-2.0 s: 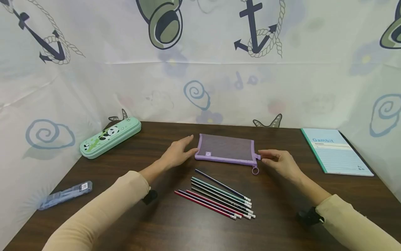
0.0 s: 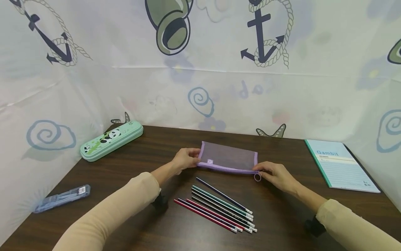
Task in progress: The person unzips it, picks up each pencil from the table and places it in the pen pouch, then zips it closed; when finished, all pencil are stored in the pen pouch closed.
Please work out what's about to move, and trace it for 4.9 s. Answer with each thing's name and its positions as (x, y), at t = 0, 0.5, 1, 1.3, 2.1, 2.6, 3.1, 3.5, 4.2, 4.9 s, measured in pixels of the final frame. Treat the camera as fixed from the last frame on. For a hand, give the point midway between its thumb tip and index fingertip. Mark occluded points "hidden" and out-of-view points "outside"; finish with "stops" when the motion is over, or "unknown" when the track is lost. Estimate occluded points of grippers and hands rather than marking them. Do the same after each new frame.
left hand: (195, 156) (196, 156) (195, 156) (194, 155) (232, 167) (246, 175) (244, 173) (240, 168) (229, 161) (209, 151)

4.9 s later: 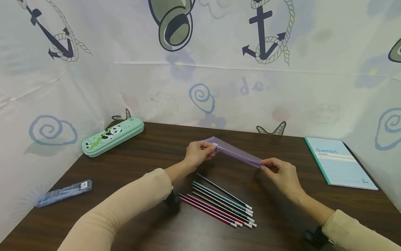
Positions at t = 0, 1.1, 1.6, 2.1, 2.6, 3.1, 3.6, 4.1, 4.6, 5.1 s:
purple mesh zipper pouch: (232, 152) (232, 152) (230, 152) (229, 152) (230, 153) (230, 151) (232, 152) (234, 157) (238, 156) (236, 159)
left hand: (210, 148) (193, 142) (214, 153) (223, 153) (223, 152) (224, 154) (226, 154) (225, 159) (222, 164) (222, 166)
right hand: (256, 165) (258, 163) (256, 163) (253, 167) (253, 168) (251, 170) (243, 160) (242, 160) (248, 155) (245, 162)

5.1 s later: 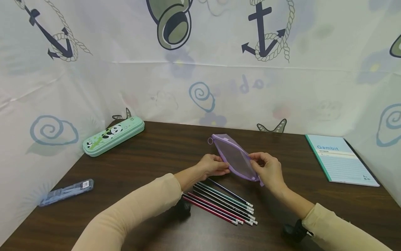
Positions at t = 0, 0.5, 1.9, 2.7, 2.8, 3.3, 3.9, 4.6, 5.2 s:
dark blue pencil: (225, 189) (225, 189) (220, 185) (219, 166) (222, 165) (230, 157) (237, 158) (240, 159) (242, 162)
left hand: (222, 165) (218, 171) (213, 184) (215, 165) (218, 164) (225, 152) (230, 152) (232, 153) (233, 154)

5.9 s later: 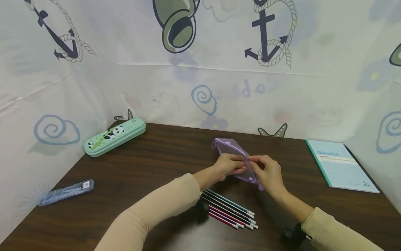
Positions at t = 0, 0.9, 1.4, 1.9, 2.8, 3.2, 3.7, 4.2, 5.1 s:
pair of teal pencils: (224, 199) (224, 199) (222, 197) (217, 168) (234, 164) (238, 166) (239, 166) (241, 163) hidden
left hand: (239, 161) (218, 197) (216, 195) (214, 168) (229, 158) (232, 160) (230, 157) (233, 160) (224, 189)

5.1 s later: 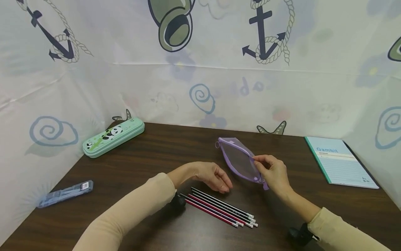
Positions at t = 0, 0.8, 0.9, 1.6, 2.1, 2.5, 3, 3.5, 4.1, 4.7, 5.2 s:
black striped pencil: (222, 202) (221, 201) (221, 201) (217, 168) (232, 163) (237, 161) (239, 162) (241, 163) (243, 164) (247, 160) (247, 160)
left hand: (223, 188) (214, 200) (214, 200) (215, 166) (226, 156) (229, 155) (230, 156) (232, 157) (236, 160) (223, 200) (217, 203)
right hand: (249, 161) (251, 162) (251, 162) (250, 160) (247, 161) (244, 163) (242, 165) (242, 165) (242, 163) (250, 161) (250, 161)

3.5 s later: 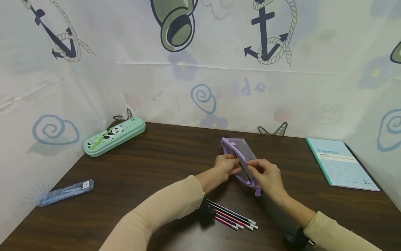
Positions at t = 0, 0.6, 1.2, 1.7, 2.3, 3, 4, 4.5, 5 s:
black striped pencil: (242, 163) (244, 165) (248, 160) (249, 160) (250, 160) (249, 162) hidden hidden hidden
black striped pencil: (224, 208) (224, 208) (224, 208) (224, 206) (222, 202) (220, 174) (237, 164) (239, 167) (241, 168)
left hand: (233, 158) (237, 160) (224, 200) (218, 203) (216, 201) (218, 171) (229, 159) (230, 163) (231, 163)
right hand: (243, 165) (243, 163) (251, 162) (251, 162) (252, 161) (251, 162) (244, 166) stops

